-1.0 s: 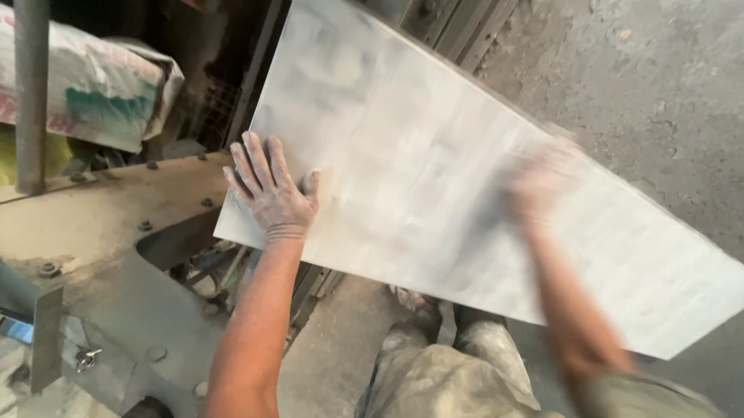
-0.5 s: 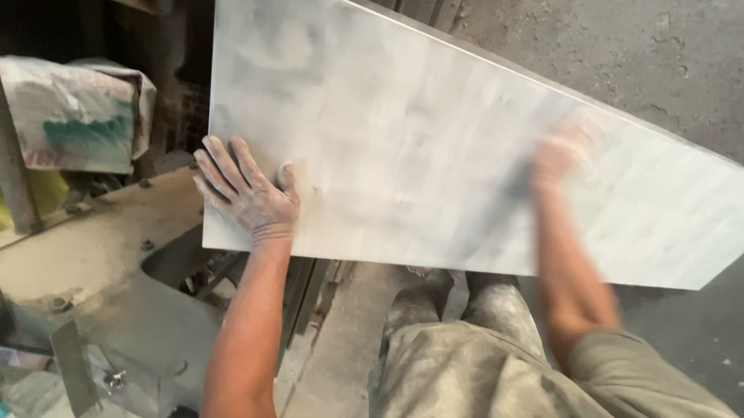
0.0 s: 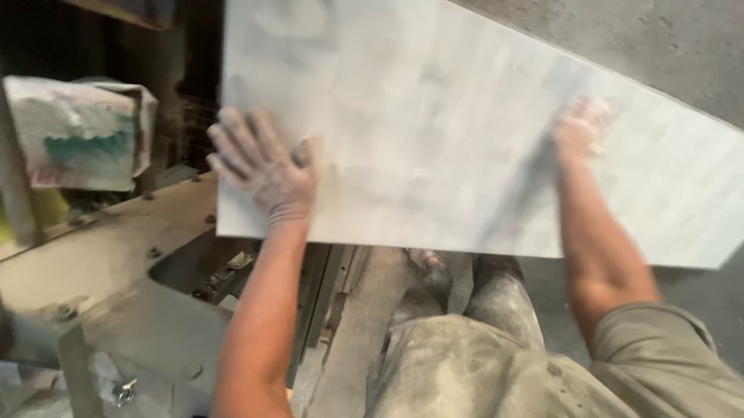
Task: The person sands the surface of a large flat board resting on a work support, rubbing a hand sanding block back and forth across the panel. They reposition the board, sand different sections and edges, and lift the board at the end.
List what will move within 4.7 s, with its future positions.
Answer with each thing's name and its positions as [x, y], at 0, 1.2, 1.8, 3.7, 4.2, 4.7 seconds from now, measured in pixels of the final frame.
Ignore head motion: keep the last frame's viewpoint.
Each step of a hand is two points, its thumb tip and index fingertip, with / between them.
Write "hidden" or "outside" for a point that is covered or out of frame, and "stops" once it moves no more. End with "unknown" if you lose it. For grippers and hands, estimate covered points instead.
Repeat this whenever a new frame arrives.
small dark sanding block: [580, 123] [471, 33] [399, 203] [498, 253] [534, 205] [575, 161]
left hand: [307, 136]/[251, 108] [319, 122]/[265, 92] [317, 125]/[263, 95] unknown
right hand: [530, 114]/[569, 80] [428, 68]/[433, 21] [398, 188]/[388, 159] [471, 255]/[495, 220] [497, 224]/[524, 195] [545, 166]/[565, 144]

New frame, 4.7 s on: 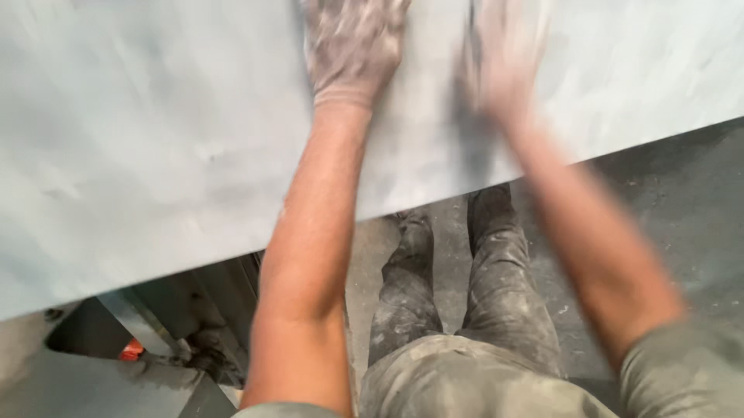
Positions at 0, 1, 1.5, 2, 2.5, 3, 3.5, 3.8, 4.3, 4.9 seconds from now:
small dark sanding block: [494, 41] [577, 111] [476, 121] [467, 65] [196, 12] outside outside outside outside outside
left hand: [396, 7]/outside [350, 56]/outside [362, 56]/[322, 5] [402, 34]/outside [277, 198]/[265, 160] [293, 174]/[296, 130] [290, 180]/[287, 126] [298, 179]/[287, 121] [147, 110]/[74, 76] [142, 129]/[43, 105]
right hand: [456, 63]/[473, 20] [535, 136]/[561, 103] [453, 148]/[470, 101] [418, 152]/[439, 110] [217, 86]/[188, 3] outside outside outside outside outside

